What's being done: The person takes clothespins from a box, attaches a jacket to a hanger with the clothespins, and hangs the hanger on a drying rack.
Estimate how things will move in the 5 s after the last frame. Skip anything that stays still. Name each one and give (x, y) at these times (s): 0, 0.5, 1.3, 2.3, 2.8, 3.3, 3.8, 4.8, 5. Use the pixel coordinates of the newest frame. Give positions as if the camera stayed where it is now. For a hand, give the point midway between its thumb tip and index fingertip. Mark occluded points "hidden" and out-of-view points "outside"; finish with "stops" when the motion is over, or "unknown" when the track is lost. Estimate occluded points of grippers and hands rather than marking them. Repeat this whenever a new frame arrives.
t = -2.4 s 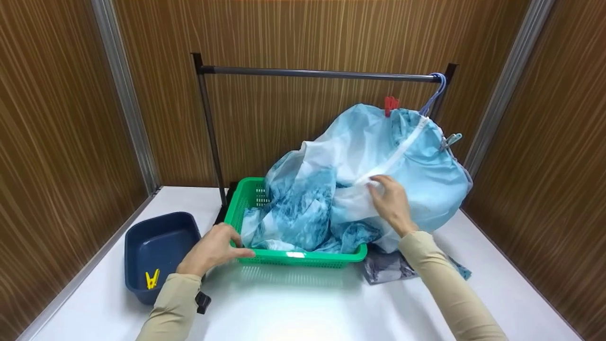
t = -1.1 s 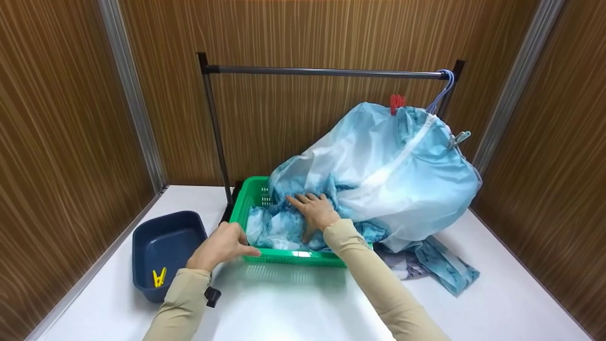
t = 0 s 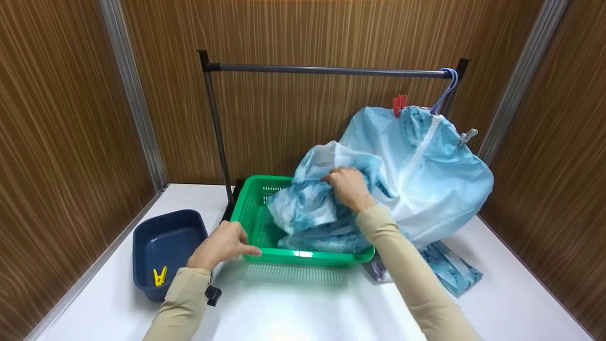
green plastic basket: (303, 224) (303, 224) (303, 224) (303, 224) (303, 224) (304, 227) (290, 220) stops
left hand: (260, 253) (261, 247) (260, 247) (260, 247) (261, 248) (258, 253) (246, 243) stops
right hand: (331, 178) (369, 166) (372, 186) (356, 217) (354, 200) (371, 178) (385, 187) (359, 189) (348, 189)

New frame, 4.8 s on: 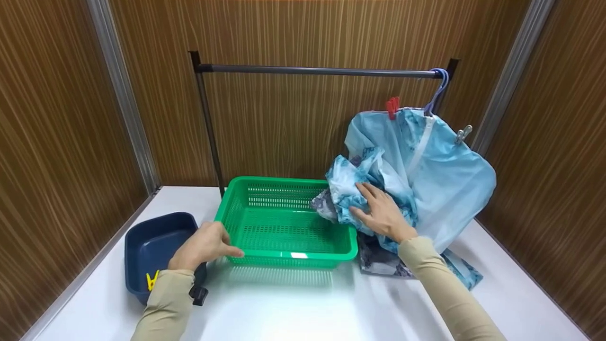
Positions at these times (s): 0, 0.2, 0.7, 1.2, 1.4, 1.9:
right hand: (359, 193) (348, 194) (340, 196) (353, 196) (360, 192) unknown

